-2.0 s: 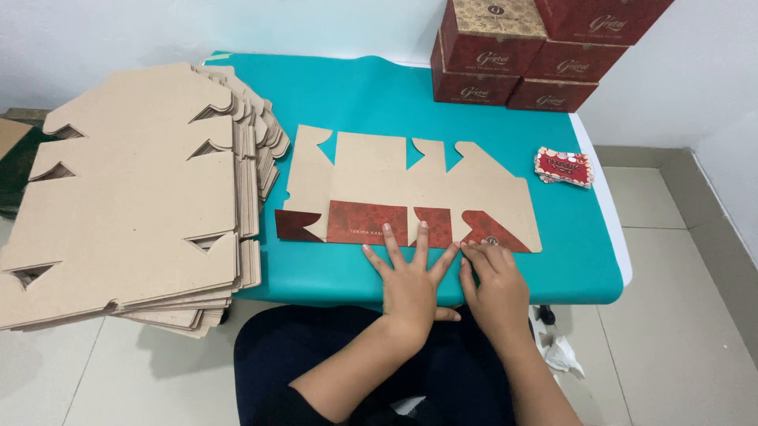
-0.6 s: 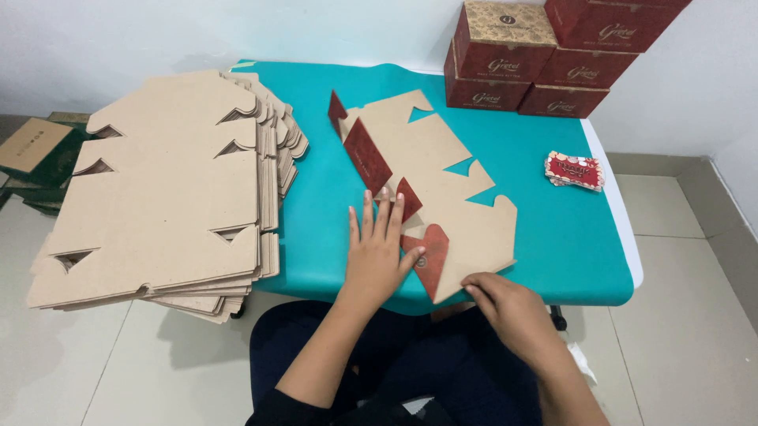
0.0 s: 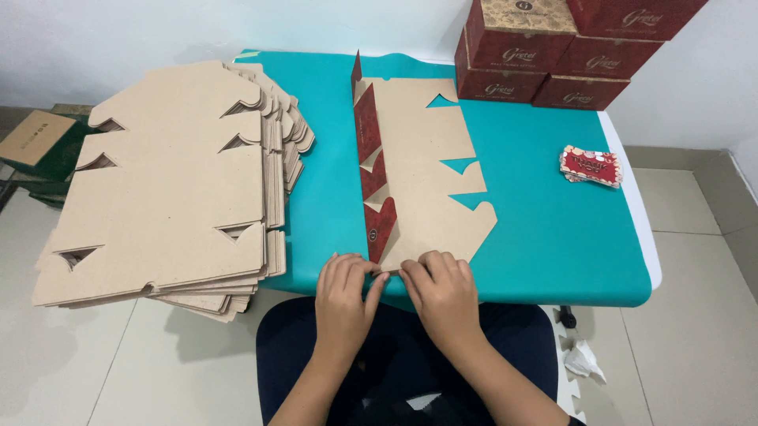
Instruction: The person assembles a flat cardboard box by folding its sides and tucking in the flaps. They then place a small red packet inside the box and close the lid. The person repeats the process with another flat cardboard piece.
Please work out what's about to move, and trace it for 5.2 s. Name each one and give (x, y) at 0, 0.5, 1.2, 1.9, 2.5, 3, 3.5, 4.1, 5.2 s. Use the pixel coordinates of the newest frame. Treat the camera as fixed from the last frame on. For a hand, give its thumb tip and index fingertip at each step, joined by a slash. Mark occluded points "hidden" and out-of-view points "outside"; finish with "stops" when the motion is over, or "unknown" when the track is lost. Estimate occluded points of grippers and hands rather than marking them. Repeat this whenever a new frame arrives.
red and tan folding cardboard box: (417, 172) (417, 172) (420, 173) (423, 180) (431, 200) (446, 203) (451, 203) (457, 210) (457, 208)
left hand: (386, 274)/(378, 273) (384, 274)/(382, 269) (403, 305)/(382, 264) (442, 295)/(441, 263) (367, 289)/(388, 287) (317, 240)/(300, 192) (334, 230)/(324, 212) (340, 231)/(338, 223) (365, 242)/(352, 215)
right hand: (401, 270)/(405, 266) (396, 287)/(394, 266) (440, 273)/(440, 273) (476, 278)/(469, 253) (452, 299)/(431, 274) (385, 249)/(378, 239) (378, 217)/(380, 200) (363, 223)/(359, 217) (392, 243)/(380, 229)

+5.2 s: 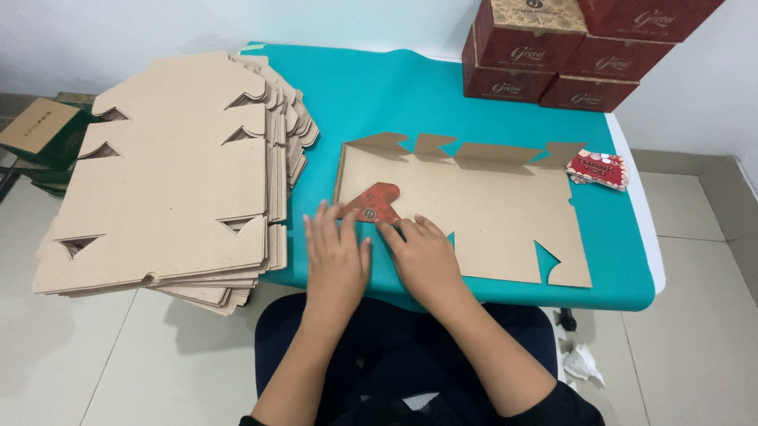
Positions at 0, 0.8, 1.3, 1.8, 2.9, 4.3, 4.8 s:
red and tan folding cardboard box: (462, 207) (461, 202) (459, 201) (458, 203) (458, 202) (448, 200) (447, 199)
left hand: (367, 239)/(355, 211) (397, 242)/(407, 211) (400, 247)/(416, 224) (402, 245)/(415, 222) (444, 255)/(459, 222) (427, 240)/(441, 224) (441, 248)/(449, 231)
right hand: (395, 240)/(383, 226) (425, 233)/(421, 217) (452, 215)/(451, 183) (432, 234)/(427, 232) (445, 256)/(436, 243) (494, 223)/(511, 194) (456, 244)/(455, 236)

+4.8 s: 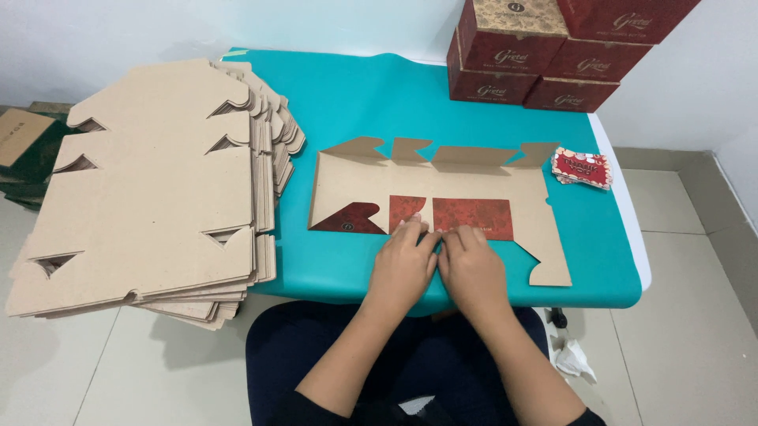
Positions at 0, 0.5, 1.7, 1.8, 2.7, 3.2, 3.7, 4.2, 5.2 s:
red and tan folding cardboard box: (436, 201) (436, 202) (433, 199) (434, 199) (433, 190) (421, 169) (425, 130) stops
left hand: (431, 250)/(438, 233) (429, 249)/(439, 233) (498, 271)/(506, 235) (498, 270)/(506, 234) (486, 248)/(497, 202) (461, 178)/(471, 174) (439, 158)/(437, 111) (448, 161)/(452, 143) (447, 160)/(447, 143)
right hand: (446, 246)/(445, 238) (505, 246)/(500, 241) (567, 261)/(563, 235) (570, 259)/(555, 239) (561, 239)/(561, 237) (515, 191)/(510, 171) (491, 166)/(492, 157) (495, 161)/(494, 153) (497, 154)/(488, 145)

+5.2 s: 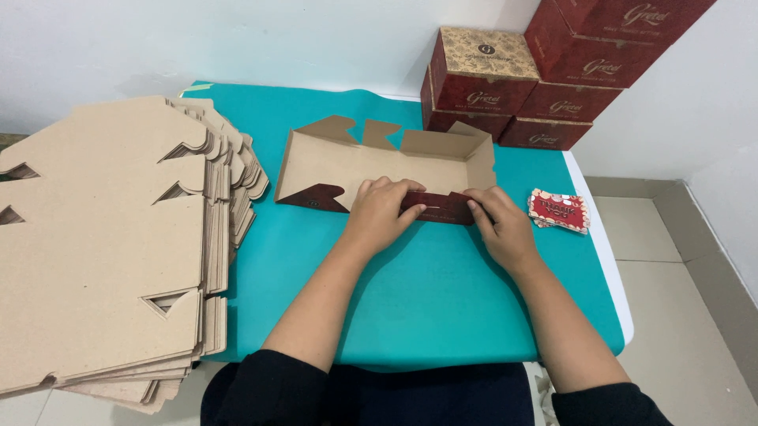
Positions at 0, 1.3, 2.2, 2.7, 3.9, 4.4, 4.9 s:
red and tan folding cardboard box: (397, 174) (402, 169) (404, 170) (406, 170) (420, 178) (431, 202) (422, 194)
left hand: (419, 208)/(419, 189) (416, 193)/(426, 187) (427, 194)/(429, 193) (431, 198)/(432, 200) (434, 218)/(432, 215) (398, 197)/(400, 209) (348, 157)/(361, 151)
right hand: (471, 201)/(462, 191) (467, 207)/(459, 197) (469, 210)/(458, 203) (466, 213)/(457, 206) (517, 185)/(506, 164) (488, 199)/(477, 168) (455, 220)/(448, 211)

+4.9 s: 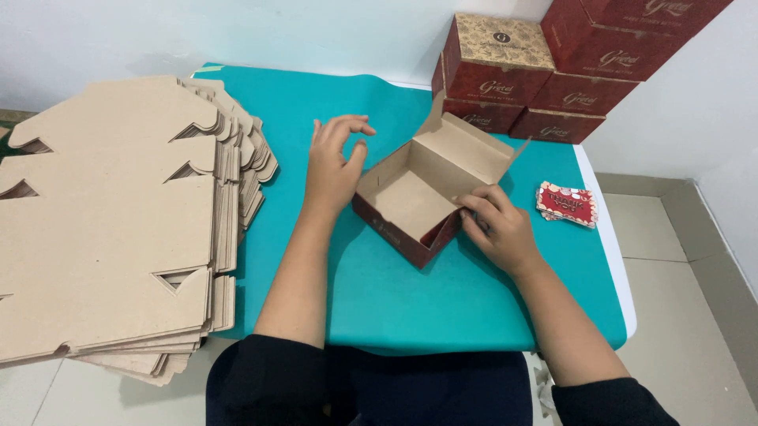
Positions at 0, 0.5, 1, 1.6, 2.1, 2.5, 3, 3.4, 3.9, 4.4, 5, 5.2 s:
red and tan folding cardboard box: (432, 183) (472, 165) (459, 170) (463, 170) (460, 171) (462, 171) (461, 170) (462, 169) (462, 170) (464, 170) (463, 170) (458, 176)
left hand: (360, 143)/(374, 137) (433, 217)/(435, 188) (432, 207)/(429, 198) (428, 207)/(426, 198) (428, 209)/(426, 199) (429, 208)/(426, 198) (430, 211)/(431, 202) (429, 212)/(426, 207) (435, 204)/(422, 197) (443, 213)/(434, 202) (435, 210)/(431, 203) (414, 151)/(411, 143)
right hand: (465, 210)/(458, 201) (460, 205)/(457, 197) (475, 195)/(471, 189) (469, 195)/(469, 191) (470, 193)/(470, 192) (463, 199)/(461, 196) (468, 202)/(457, 193) (455, 208)/(446, 195) (447, 218)/(444, 192) (452, 217)/(446, 194) (457, 212)/(448, 198) (458, 217)/(463, 214)

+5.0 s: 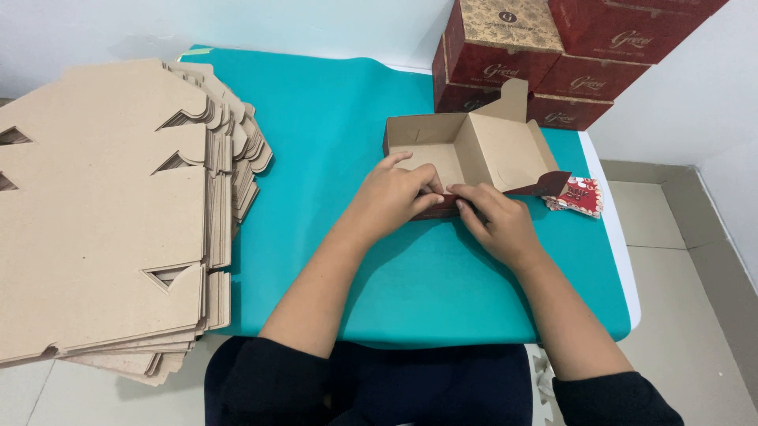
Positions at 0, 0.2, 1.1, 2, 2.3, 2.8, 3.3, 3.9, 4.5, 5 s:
red and tan folding cardboard box: (467, 159) (462, 165) (418, 183) (421, 182) (423, 179) (423, 175) (431, 170) (435, 172) stops
red thank-you card: (576, 194) (576, 194) (570, 188) (578, 190) (428, 200) (409, 216) (418, 202) stops
left hand: (437, 201)/(433, 194) (417, 139)/(413, 131) (397, 148)/(394, 146) (374, 117)/(385, 127) (359, 119)/(382, 120) (370, 122)/(376, 120) (385, 133)/(387, 107) (403, 155)/(389, 97) (407, 147)/(396, 103) (400, 155)/(394, 106)
right hand: (460, 203)/(451, 188) (461, 208)/(467, 205) (577, 209)/(576, 184) (584, 214)/(570, 203) (454, 211)/(448, 204) (424, 208)/(417, 201) (490, 143)/(484, 109) (494, 155)/(478, 140) (493, 158)/(482, 147) (488, 161)/(479, 141)

